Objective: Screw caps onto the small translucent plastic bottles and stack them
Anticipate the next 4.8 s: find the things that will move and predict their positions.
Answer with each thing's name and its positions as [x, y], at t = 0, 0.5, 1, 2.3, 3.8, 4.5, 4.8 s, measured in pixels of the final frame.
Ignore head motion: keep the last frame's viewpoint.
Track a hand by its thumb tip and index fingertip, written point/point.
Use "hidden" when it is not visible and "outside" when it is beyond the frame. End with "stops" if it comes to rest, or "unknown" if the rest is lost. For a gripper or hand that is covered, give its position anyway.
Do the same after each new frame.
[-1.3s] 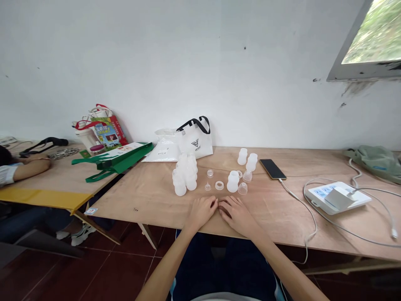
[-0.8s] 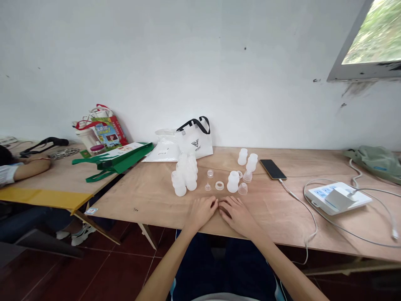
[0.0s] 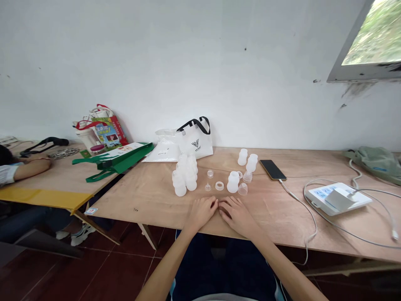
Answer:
clear silicone nipple: [208, 187] [208, 187] [208, 187] hidden [215, 202] [218, 200] [220, 201]
translucent screw collar ring: [219, 186] [219, 186] [219, 186] [218, 197] [223, 199] stops
left hand: [216, 201]/[214, 208] [216, 201]/[215, 208] [214, 199]/[213, 188] [218, 200]/[217, 203] [219, 201]/[218, 200] [222, 199]/[218, 204] [222, 200]/[217, 206]
right hand: [222, 210]/[218, 209] [222, 210]/[218, 208] [222, 210]/[218, 209] [224, 208]/[219, 204] [223, 202]/[227, 207] [223, 206]/[220, 199] [223, 207]/[220, 201]

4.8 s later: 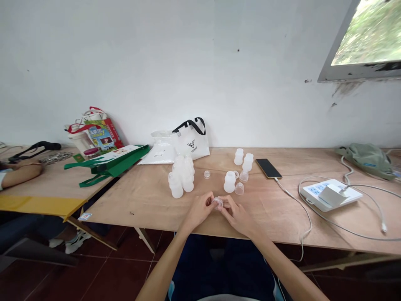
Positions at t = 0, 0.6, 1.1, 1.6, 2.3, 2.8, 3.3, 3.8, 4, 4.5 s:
left hand: [219, 200]/[214, 207] [218, 198]/[217, 207] [219, 200]/[216, 209] [221, 200]/[215, 210] [221, 200]/[225, 202] stops
right hand: [220, 208]/[217, 202] [222, 203]/[218, 199] [221, 205]/[218, 202] [223, 204]/[218, 200] stops

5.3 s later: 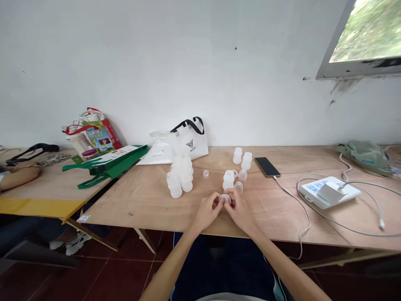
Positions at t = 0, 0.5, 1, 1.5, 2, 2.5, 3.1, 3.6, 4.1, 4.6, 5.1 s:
left hand: [224, 199]/[225, 204] [223, 200]/[222, 206] [224, 199]/[221, 206] [224, 199]/[221, 207] [224, 200]/[223, 205] [224, 199]/[220, 206] [218, 204]/[218, 208] [220, 202]/[217, 209] [221, 202]/[220, 208] [222, 200]/[221, 206] [221, 200]/[217, 208]
right hand: [224, 200]/[224, 195] [224, 202]/[221, 200] [225, 200]/[224, 197] [224, 200]/[220, 198] [226, 201]/[218, 195] [225, 204]/[215, 196] [224, 208]/[216, 200] [224, 205]/[220, 198] [224, 201]/[222, 200] stops

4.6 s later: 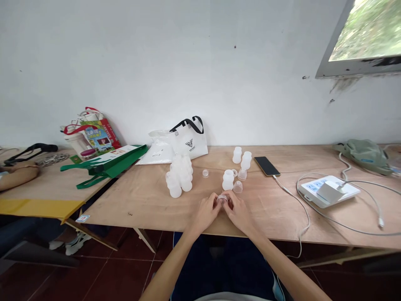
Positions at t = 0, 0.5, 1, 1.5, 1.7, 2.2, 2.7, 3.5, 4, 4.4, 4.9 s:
clear silicone nipple: [222, 199] [221, 201] [220, 196] [222, 198] [221, 199] [210, 195] [211, 194] [211, 196] [211, 195] [210, 195] [208, 188]
translucent screw collar ring: [222, 198] [221, 200] [220, 196] [223, 200] [221, 202] [211, 195] [211, 195] [212, 196] [212, 195] [211, 196] [211, 189]
translucent plastic bottle: [228, 180] [228, 180] [228, 180] [228, 180] [228, 180] [228, 180] [228, 180] [227, 183] [225, 181] [223, 181] [226, 194]
left hand: [222, 200]/[220, 205] [221, 200]/[217, 208] [220, 196]/[220, 199] [222, 198]/[225, 189] [220, 198]/[223, 190] [212, 195]/[212, 195] [213, 195]/[212, 195] [213, 196]/[213, 195] [213, 196]/[213, 195] [213, 196]/[213, 195] [209, 186]/[212, 186]
right hand: [224, 200]/[221, 200] [223, 201]/[221, 199] [222, 199]/[219, 195] [227, 200]/[226, 198] [225, 200]/[225, 200] [222, 204]/[218, 207] [221, 205]/[218, 208] [224, 188]/[222, 175] [224, 182]/[222, 172] [221, 182]/[222, 180] [222, 199]/[224, 185]

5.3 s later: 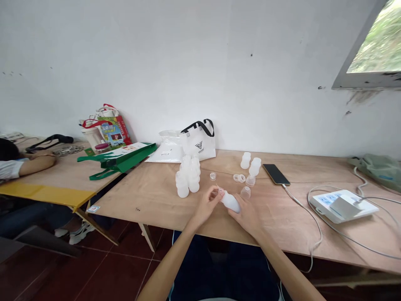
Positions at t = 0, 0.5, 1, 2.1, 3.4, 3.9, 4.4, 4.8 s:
clear silicone nipple: [219, 192] [220, 194] [221, 192] [221, 191] [218, 198] [219, 199] [227, 198] [230, 192]
translucent screw collar ring: [221, 194] [223, 196] [224, 195] [226, 194] [223, 201] [224, 201] [228, 202] [229, 196]
left hand: [224, 192]/[225, 194] [226, 192]/[216, 198] [228, 194]/[221, 196] [224, 195]/[222, 186] [222, 197]/[221, 198] [223, 198]/[223, 198] [232, 203]/[232, 197] [237, 212]/[235, 197]

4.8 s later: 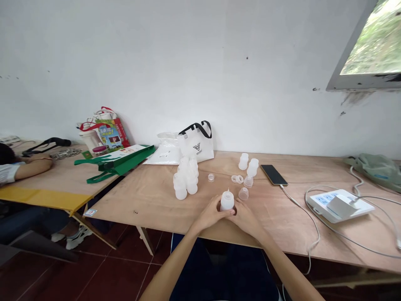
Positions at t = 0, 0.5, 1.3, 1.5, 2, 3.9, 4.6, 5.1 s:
clear silicone nipple: [228, 193] [235, 190] [218, 192] [225, 186] [227, 194] [210, 194] [112, 170] [156, 168]
translucent screw collar ring: [227, 197] [234, 194] [222, 197] [229, 191] [234, 195] [216, 199] [124, 175] [160, 172]
translucent plastic bottle: [227, 203] [233, 200] [230, 204] [238, 197] [246, 200] [230, 212] [141, 182] [165, 178]
clear dome cap: [244, 194] [244, 194] [222, 195] [217, 195] [223, 197] [214, 190] [116, 168] [157, 167]
left hand: [235, 213]/[233, 198] [232, 220]/[231, 199] [227, 209]/[226, 200] [219, 195]/[216, 191] [227, 199]/[225, 200] [225, 203]/[219, 200] [133, 168]/[130, 168] [166, 169]/[161, 166]
right hand: [225, 212]/[224, 207] [228, 204]/[230, 198] [226, 212]/[221, 197] [234, 204]/[232, 195] [244, 205]/[238, 196] [232, 203]/[221, 204] [247, 212]/[241, 215] [246, 214]/[240, 216]

